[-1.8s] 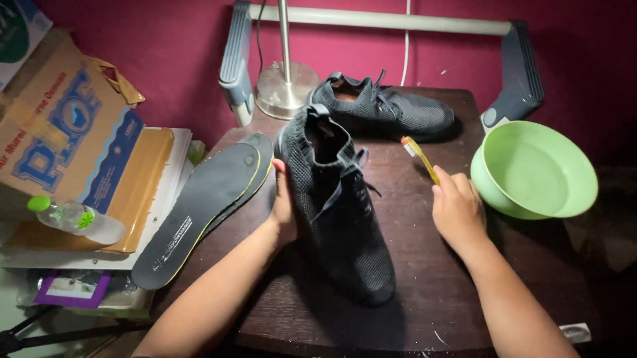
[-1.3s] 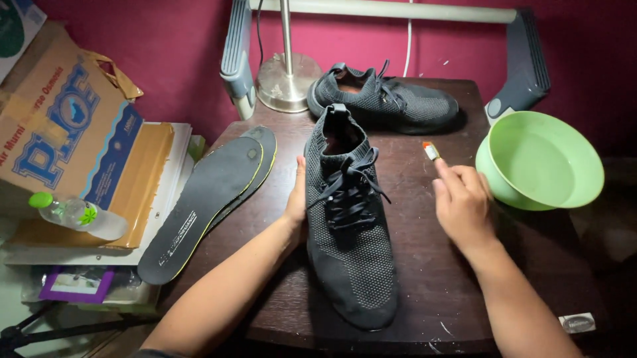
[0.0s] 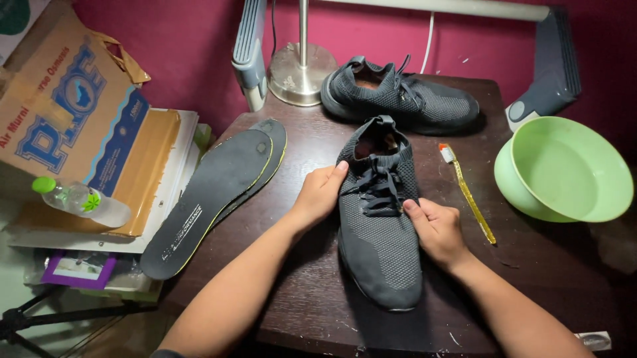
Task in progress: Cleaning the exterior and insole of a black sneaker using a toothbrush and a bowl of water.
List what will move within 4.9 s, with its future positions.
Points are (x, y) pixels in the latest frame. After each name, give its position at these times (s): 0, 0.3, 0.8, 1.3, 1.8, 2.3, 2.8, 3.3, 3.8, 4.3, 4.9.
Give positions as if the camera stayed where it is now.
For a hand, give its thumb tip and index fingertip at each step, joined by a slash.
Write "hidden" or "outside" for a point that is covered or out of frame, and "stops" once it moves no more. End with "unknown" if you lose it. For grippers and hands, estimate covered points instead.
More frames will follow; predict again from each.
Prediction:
black knit sneaker: (379, 211) (372, 212) (374, 213) (369, 213) (375, 212) (373, 213) (370, 214) (372, 210) (380, 217) (398, 227) (383, 230)
left hand: (343, 164)/(343, 189) (341, 174)/(350, 149) (371, 189)/(367, 187) (355, 170)/(349, 162) (391, 223)/(373, 224) (372, 220)/(362, 203) (364, 189)/(368, 190) (335, 175)/(340, 177) (364, 202)/(375, 187) (380, 212)/(383, 191) (345, 158)/(346, 173)
right hand: (410, 199)/(419, 230) (406, 204)/(403, 215) (398, 210)/(402, 206) (397, 210)/(398, 205) (399, 212)/(402, 209) (396, 212)/(400, 208) (396, 214)/(398, 207) (401, 239)/(396, 178) (424, 242)/(419, 187) (420, 234)/(424, 175) (411, 246)/(418, 186)

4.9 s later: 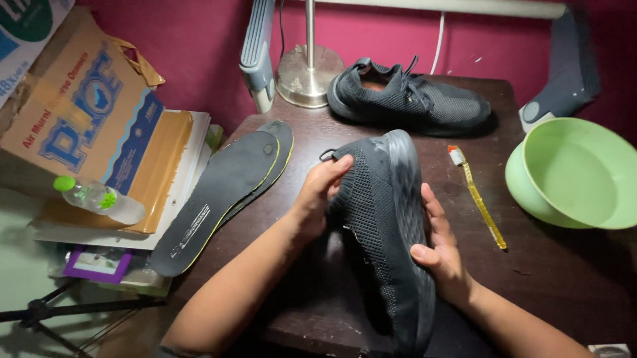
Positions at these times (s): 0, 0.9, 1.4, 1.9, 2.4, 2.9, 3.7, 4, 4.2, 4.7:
black knit sneaker: (388, 233) (398, 233) (398, 232) (398, 233) (399, 233) (401, 233) (374, 226) (364, 215) (377, 219) (396, 219)
left hand: (350, 159)/(351, 175) (367, 190)/(368, 195) (369, 185)/(370, 189) (412, 194)/(386, 183) (387, 197)/(388, 191) (389, 196)/(391, 191) (363, 191)/(372, 154) (351, 182)/(368, 183) (342, 172)/(325, 148) (401, 241)/(381, 167)
right hand: (416, 250)/(425, 188) (427, 230)/(425, 177) (430, 230)/(429, 176) (416, 232)/(417, 176) (420, 224)/(410, 173) (424, 214)/(415, 176) (419, 236)/(421, 226) (428, 242)/(432, 190) (431, 265)/(400, 205) (461, 249)/(412, 229)

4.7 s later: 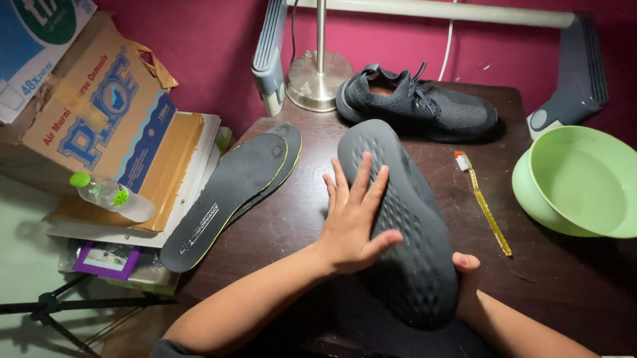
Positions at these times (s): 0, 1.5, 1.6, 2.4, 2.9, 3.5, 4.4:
black knit sneaker: (400, 223) (389, 216) (386, 222) (401, 213) (400, 216) (404, 214) (371, 234)
left hand: (405, 244)/(385, 171) (337, 182)/(337, 132) (368, 252)/(392, 200) (374, 226)/(393, 176) (375, 263)/(402, 201) (371, 224)/(389, 174) (353, 197)/(358, 169)
right hand: (465, 253)/(415, 233) (451, 227)/(408, 221) (479, 234)/(437, 227) (473, 264)/(437, 241) (461, 261)/(431, 233) (435, 277)/(404, 223) (399, 246)/(403, 247)

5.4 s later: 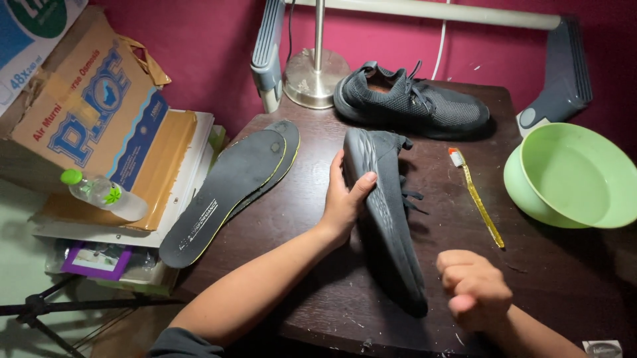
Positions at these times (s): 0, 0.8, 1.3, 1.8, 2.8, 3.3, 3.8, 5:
black knit sneaker: (384, 214) (361, 167) (384, 158) (386, 151) stops
yellow toothbrush: (476, 198) (476, 198) (476, 198) (472, 199) (595, 187) (606, 182) (604, 188) (417, 229)
black insole with yellow edge: (223, 196) (223, 196) (223, 196) (223, 196) (366, 264) (375, 258) (362, 238) (353, 246)
left hand: (371, 177)/(350, 149) (292, 149)/(317, 127) (344, 177)/(316, 118) (332, 171)/(290, 97) (386, 296)/(414, 260) (376, 290)/(404, 242) (357, 253)/(361, 205) (355, 244)/(361, 214)
right hand: (459, 307)/(467, 302) (408, 253)/(412, 205) (441, 197)/(433, 178) (476, 216)/(471, 207) (612, 213)/(601, 196) (626, 214)/(611, 194) (626, 222)/(623, 201) (417, 240)/(396, 227)

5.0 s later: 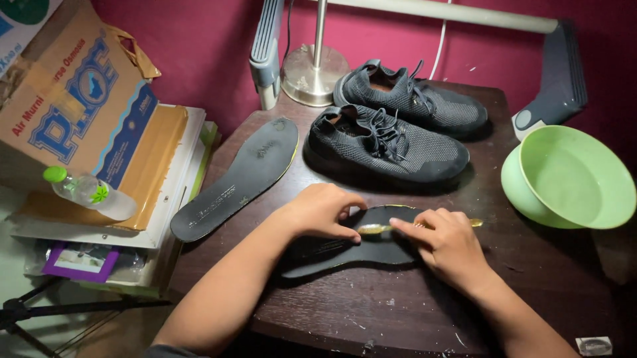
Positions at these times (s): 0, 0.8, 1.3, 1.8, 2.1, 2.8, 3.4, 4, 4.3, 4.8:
yellow toothbrush: (418, 227) (400, 242) (405, 239) (429, 227) (420, 228) (415, 227) (405, 252) (424, 219) (431, 217) (435, 213)
black insole with yellow edge: (353, 244) (358, 244) (357, 243) (351, 244) (348, 251) (360, 262) (368, 253) stops
left hand: (357, 242)/(362, 212) (354, 248)/(365, 208) (354, 247)/(364, 209) (349, 241)/(339, 228) (349, 246)/(324, 233) (358, 249)/(334, 244) (355, 250)/(364, 208) (352, 254)/(372, 196) stops
right hand: (417, 238)/(396, 225) (404, 258)/(381, 232) (407, 253)/(386, 231) (434, 238)/(412, 220) (422, 245)/(403, 219) (421, 243)/(402, 218) (418, 258)/(390, 240) (434, 236)/(410, 212) (441, 232)/(422, 202) (448, 230)/(425, 203)

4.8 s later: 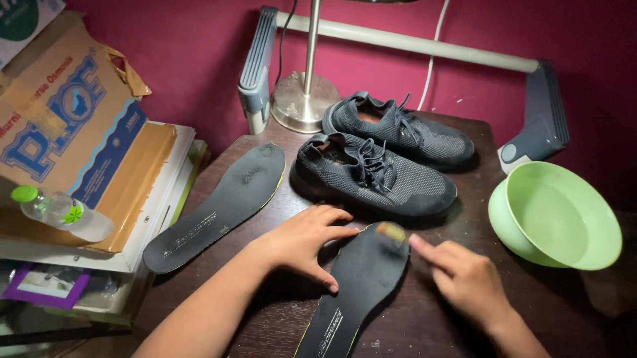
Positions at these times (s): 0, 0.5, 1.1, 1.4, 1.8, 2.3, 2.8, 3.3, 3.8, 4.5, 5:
yellow toothbrush: (423, 250) (404, 272) (405, 267) (406, 270) (406, 267) (395, 271) (420, 248) (436, 246) (430, 249) (405, 263) (427, 258)
right hand: (436, 268)/(413, 238) (425, 292)/(389, 266) (415, 282)/(387, 260) (418, 288)/(392, 263) (423, 285)/(391, 260) (403, 286)/(377, 262) (427, 265)/(406, 236) (447, 263)/(424, 236) (440, 265)/(415, 238) (413, 280)/(387, 254) (430, 272)/(409, 249)

